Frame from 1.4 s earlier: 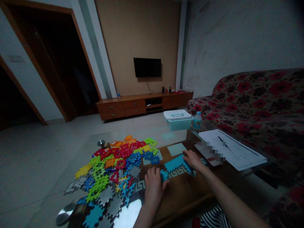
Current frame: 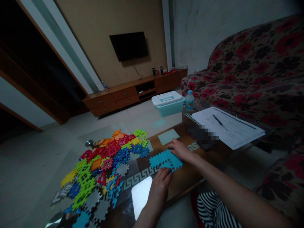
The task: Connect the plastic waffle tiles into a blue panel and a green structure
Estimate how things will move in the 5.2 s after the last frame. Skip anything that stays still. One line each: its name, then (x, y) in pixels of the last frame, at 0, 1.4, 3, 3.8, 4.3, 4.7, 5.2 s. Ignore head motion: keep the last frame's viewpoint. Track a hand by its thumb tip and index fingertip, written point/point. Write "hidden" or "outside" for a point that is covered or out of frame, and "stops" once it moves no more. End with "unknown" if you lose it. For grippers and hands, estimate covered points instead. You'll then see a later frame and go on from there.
light blue waffle tile: hidden hidden hidden (126, 162) (136, 158) (153, 168) (159, 171)
left hand: (167, 178)/(174, 174) (165, 175)/(167, 168) (124, 177)/(123, 168) (100, 182)/(101, 171) (133, 172)/(129, 158) (152, 176)/(151, 160) (160, 180)/(158, 167)
right hand: (171, 151)/(167, 148) (171, 151)/(167, 149) (140, 167)/(137, 169) (126, 166)/(126, 160) (138, 158)/(139, 156) (153, 165)/(151, 161) (165, 150)/(162, 149)

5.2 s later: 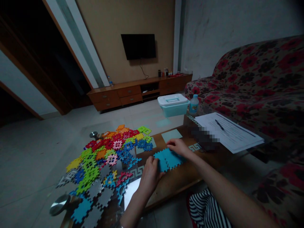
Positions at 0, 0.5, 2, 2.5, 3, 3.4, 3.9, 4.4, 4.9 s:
blue tile panel: (168, 158) (169, 158) (169, 161) (169, 161) (173, 157) (176, 151) (175, 154) stops
light blue waffle tile: (82, 210) (82, 210) (83, 210) (54, 197) (145, 172) (165, 160) (188, 147) (185, 148) (183, 148)
left hand: (161, 174)/(160, 162) (165, 172)/(162, 157) (80, 223)/(79, 210) (60, 199)/(59, 198) (139, 179)/(143, 164) (163, 167)/(162, 153) (172, 165)/(174, 158) (169, 166)/(173, 159) (169, 167)/(172, 159)
right hand: (168, 146)/(165, 146) (173, 149)/(173, 144) (125, 207)/(118, 202) (153, 164)/(150, 157) (173, 147)/(171, 144) (168, 157)/(164, 153) (187, 142)/(184, 143) (182, 145)/(181, 144) (186, 145)/(184, 143)

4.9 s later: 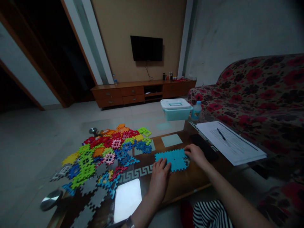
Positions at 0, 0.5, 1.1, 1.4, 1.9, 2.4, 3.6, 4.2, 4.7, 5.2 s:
blue tile panel: (172, 160) (179, 160) (179, 160) (176, 157) (174, 129) stops
black smartphone: (204, 146) (204, 146) (204, 146) (204, 146) (204, 146) (199, 140) (237, 150) stops
green waffle tile: hidden hidden hidden hidden hidden hidden (125, 147) (125, 147) (125, 147) (145, 165)
green waffle tile: hidden hidden hidden hidden hidden hidden hidden hidden (153, 142) (162, 161)
left hand: (168, 172)/(171, 164) (139, 162)/(138, 152) (104, 173)/(107, 165) (101, 169)/(105, 160) (120, 168)/(123, 161) (124, 168)/(128, 162) (132, 176)/(136, 166) (129, 173)/(132, 163) (131, 176)/(135, 166) (146, 174)/(149, 157)
right hand: (186, 151)/(184, 149) (157, 163)/(153, 157) (131, 164)/(127, 157) (171, 174)/(164, 163) (172, 136)/(170, 132) (191, 147)/(197, 140) (181, 138)/(182, 134) (140, 139)/(140, 135) (156, 146)/(152, 143) (164, 168)/(156, 153)

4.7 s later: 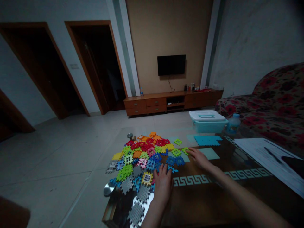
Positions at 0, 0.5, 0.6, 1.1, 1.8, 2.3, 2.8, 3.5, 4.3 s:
green waffle tile: (177, 153) (196, 169) (199, 168) (205, 172) (200, 176) (195, 178) (189, 176) (191, 181) (191, 179)
green waffle tile: (186, 151) (198, 172) (198, 172) (200, 177) (198, 178) (194, 181) (195, 182) (194, 179) (193, 178)
green waffle tile: (178, 142) (178, 142) (178, 142) (178, 142) (178, 142) (178, 142) (186, 153) (203, 178) (200, 177)
left hand: (170, 180)/(172, 171) (185, 181)/(187, 165) (191, 180)/(192, 168) (189, 181)/(196, 181) (183, 186)/(186, 175) (187, 191)/(186, 175) (190, 198)/(186, 179) (181, 189)/(182, 178) (182, 189)/(183, 178)
right hand: (190, 155)/(184, 152) (201, 180)/(192, 163) (202, 179)/(192, 164) (205, 182)/(194, 172) (202, 181)/(193, 166) (195, 189)/(186, 172) unknown

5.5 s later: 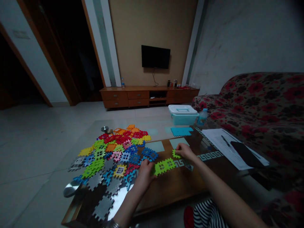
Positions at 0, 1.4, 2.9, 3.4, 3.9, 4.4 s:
green waffle tile: (176, 153) (178, 160) hidden (183, 160) (186, 158) (185, 158)
green waffle tile: hidden hidden hidden (177, 149) (164, 176) (166, 178)
right hand: (177, 152)/(175, 150) (180, 167)/(173, 157) unknown

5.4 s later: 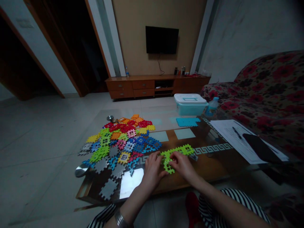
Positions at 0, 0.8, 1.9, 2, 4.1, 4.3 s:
green waffle tile: (165, 155) (165, 155) (164, 154) (165, 153) (164, 149) (169, 151)
green waffle tile: (189, 149) (188, 148) (185, 144) (184, 144) hidden hidden
left hand: (164, 174)/(164, 159) (165, 172)/(165, 163) (164, 165)/(164, 161) (164, 164)/(164, 161) (161, 148)/(159, 148) (167, 151)/(164, 152)
right hand: (171, 163)/(170, 161) (172, 163)/(169, 162) (171, 161)/(167, 156) (171, 161)/(167, 156) (164, 146)/(166, 140) (175, 156)/(171, 144)

